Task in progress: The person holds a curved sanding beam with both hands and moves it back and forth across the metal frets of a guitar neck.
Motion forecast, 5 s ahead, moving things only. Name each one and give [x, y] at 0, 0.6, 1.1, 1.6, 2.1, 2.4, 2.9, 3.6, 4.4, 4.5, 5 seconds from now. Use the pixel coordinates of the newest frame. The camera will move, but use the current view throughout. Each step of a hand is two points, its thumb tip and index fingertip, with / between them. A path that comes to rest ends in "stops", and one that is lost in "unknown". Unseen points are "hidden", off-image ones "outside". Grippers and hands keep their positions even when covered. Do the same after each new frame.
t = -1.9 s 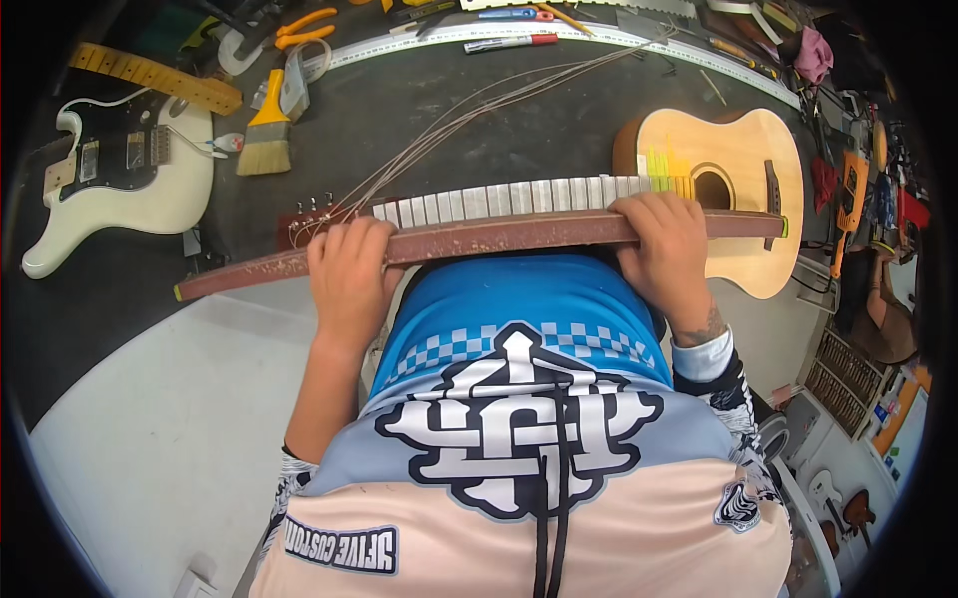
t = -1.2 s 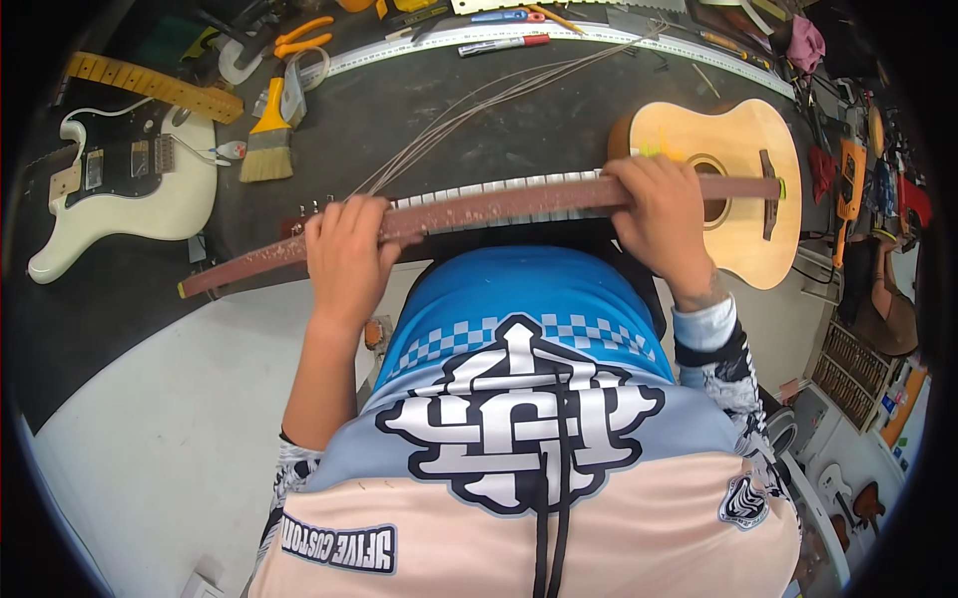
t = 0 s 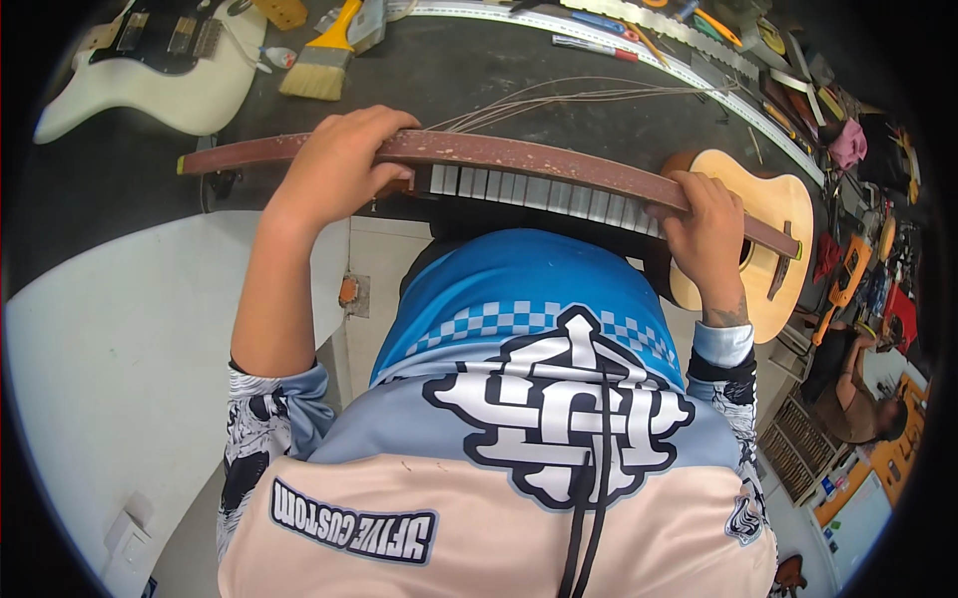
long reddish-brown sanding beam: [516, 157] [512, 161] [510, 169] [510, 184] [515, 161] [512, 203] [516, 167] [514, 167] [512, 188] [510, 196] [513, 159]
left hand: [399, 169]/[405, 124] [410, 172]/[407, 138] [408, 182]/[405, 147] [405, 188]/[408, 155] [398, 172]/[413, 135] [394, 203]/[413, 169] [410, 173]/[416, 140] [408, 172]/[413, 138] [409, 186]/[417, 155] [406, 192]/[416, 162] [414, 166]/[414, 133]
right hand: [663, 207]/[668, 178] [638, 204]/[651, 176] [641, 207]/[653, 180] [639, 224]/[653, 194] [646, 205]/[657, 178] [645, 238]/[653, 208] [651, 212]/[661, 185] [650, 215]/[660, 189] [649, 226]/[662, 203] [647, 235]/[660, 212] [646, 209]/[663, 184]

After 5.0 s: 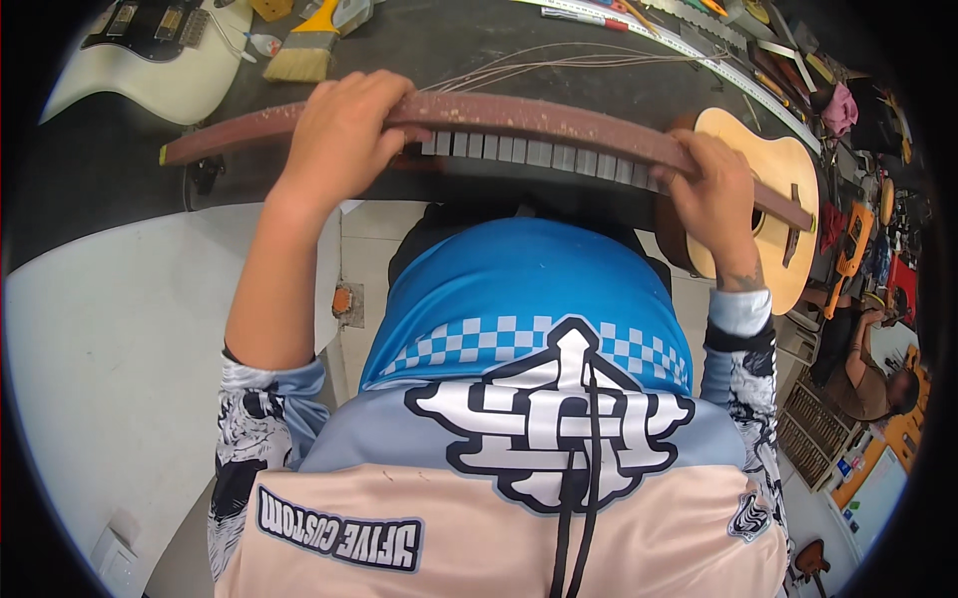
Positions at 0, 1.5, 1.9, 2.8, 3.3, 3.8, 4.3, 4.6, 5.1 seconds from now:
long reddish-brown sanding beam: [512, 117] [549, 145] [556, 168] [571, 172] [613, 190] [624, 165] [620, 155] [616, 161] [622, 139]
left hand: [404, 130]/[404, 94] [393, 152]/[392, 119] [396, 163]/[397, 129] [384, 171]/[385, 132] [473, 195]/[492, 140] [460, 164]/[484, 122] [489, 154]/[491, 118] [497, 160]/[494, 124] [501, 143]/[496, 109]
right hand: [657, 169]/[671, 141] [657, 180]/[667, 153] [653, 198]/[670, 172] [673, 212]/[690, 168] [702, 229]/[716, 191] [708, 200]/[714, 167] [703, 188]/[717, 167] [703, 197]/[718, 175] [707, 181]/[717, 159]

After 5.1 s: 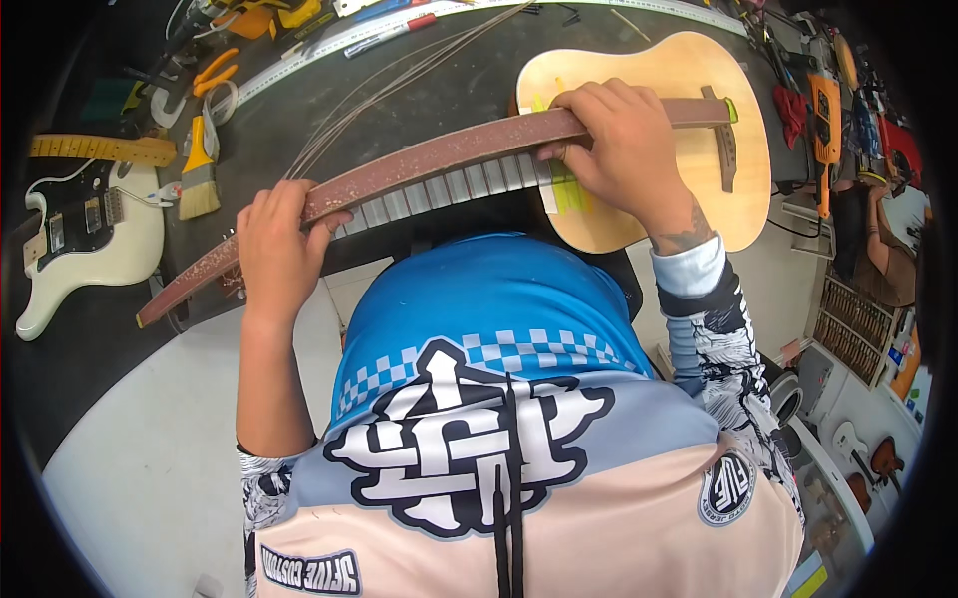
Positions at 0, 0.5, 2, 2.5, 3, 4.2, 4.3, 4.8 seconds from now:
long reddish-brown sanding beam: [434, 155] [433, 170] [439, 154] [440, 183] [447, 209] [440, 206] [441, 205] [430, 149]
left hand: [337, 216]/[315, 194] [341, 226]/[317, 205] [338, 216]/[315, 194] [345, 231]/[323, 208] [349, 247]/[328, 222] [355, 244]/[331, 222] [357, 248]/[332, 225] [341, 207]/[318, 186]
right hand: [562, 141]/[561, 112] [561, 151]/[564, 123] [552, 140]/[562, 110] [574, 159]/[570, 132] [580, 184]/[579, 155] [575, 177]/[580, 146] [578, 179]/[582, 148] [551, 132]/[563, 102]

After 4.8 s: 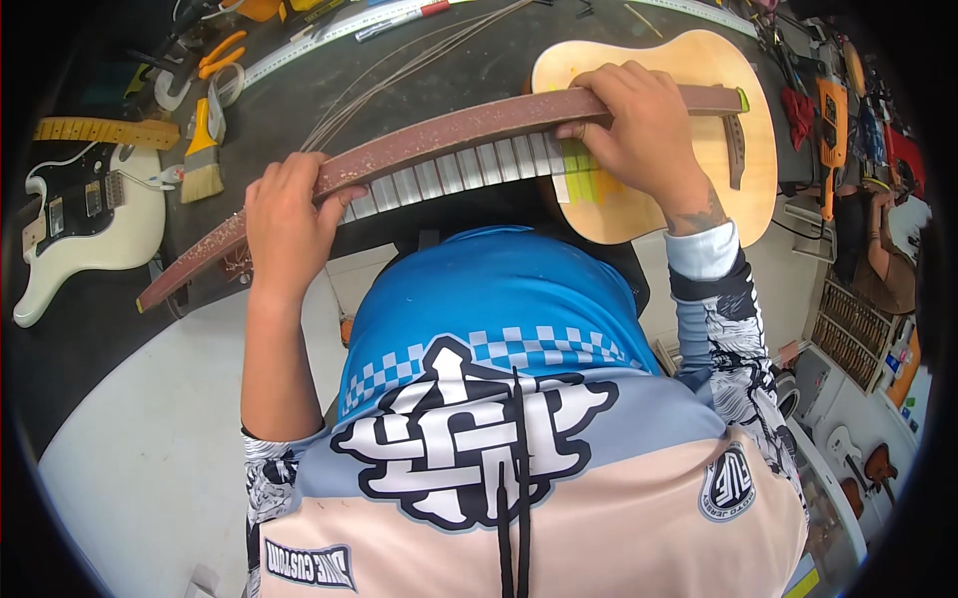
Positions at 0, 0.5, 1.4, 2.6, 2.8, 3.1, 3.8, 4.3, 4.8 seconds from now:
long reddish-brown sanding beam: [445, 133] [444, 143] [443, 141] [450, 178] [445, 131] [461, 185] [464, 191] [450, 153] [485, 130]
left hand: [351, 189]/[328, 167] [350, 196]/[328, 172] [349, 193]/[328, 171] [364, 216]/[342, 191] [353, 185]/[330, 159] [366, 222]/[340, 199] [368, 226]/[343, 204] [352, 201]/[333, 177] [339, 201]/[312, 175]
right hand: [566, 122]/[579, 92] [572, 134]/[582, 105] [573, 132]/[572, 99] [593, 161]/[593, 131] [581, 122]/[580, 92] [591, 168]/[591, 137] [593, 172]/[590, 143] [582, 141]/[581, 110] [621, 138]/[592, 82]

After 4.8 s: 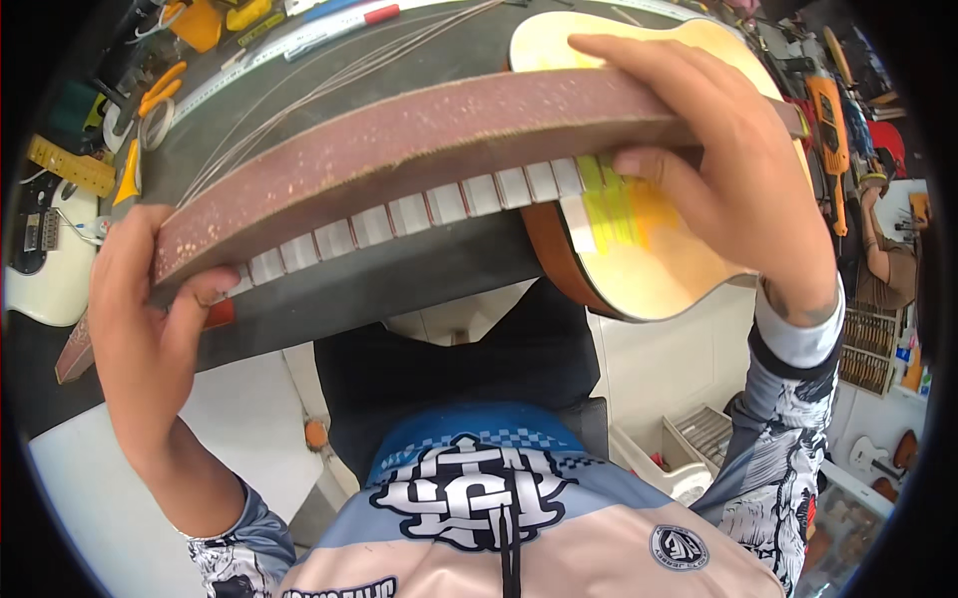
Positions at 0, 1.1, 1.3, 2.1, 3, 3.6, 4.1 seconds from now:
long reddish-brown sanding beam: [419, 132] [400, 96] [387, 105] [383, 117] [393, 139] [328, 167] [370, 137]
left hand: [216, 269]/[177, 224] [174, 234]/[151, 192] [181, 241]/[155, 201] [189, 254]/[146, 220] [188, 273]/[141, 246] [171, 293]/[122, 269] [163, 284]/[129, 248]
right hand: [645, 146]/[596, 44] [679, 94]/[684, 36] [673, 99]/[682, 39] [666, 119]/[699, 61] [668, 140]/[699, 77] [642, 137]/[672, 60] [646, 157]/[660, 60]

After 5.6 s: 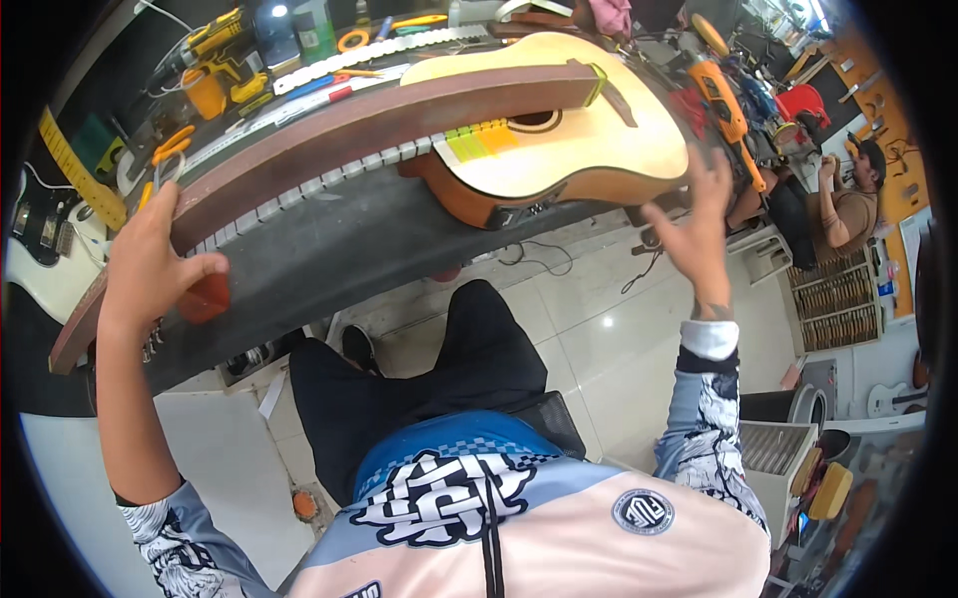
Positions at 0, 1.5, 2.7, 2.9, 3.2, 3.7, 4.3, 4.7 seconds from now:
long reddish-brown sanding beam: [322, 141] [332, 190] [315, 191] [317, 209] [308, 174] [319, 188] [322, 180] [321, 196]
left hand: [211, 262]/[178, 195] [216, 290]/[197, 258] [222, 279]/[195, 248] [211, 302]/[199, 263] [213, 265]/[194, 236] [212, 287]/[193, 251] [206, 281]/[190, 247] [207, 294]/[192, 258]
right hand: [654, 193]/[698, 142] [501, 135]/[482, 107] [499, 132]/[477, 106] [514, 145]/[488, 117] [490, 122]/[470, 97] [502, 131]/[475, 104] [497, 126]/[473, 101] [502, 136]/[477, 109]

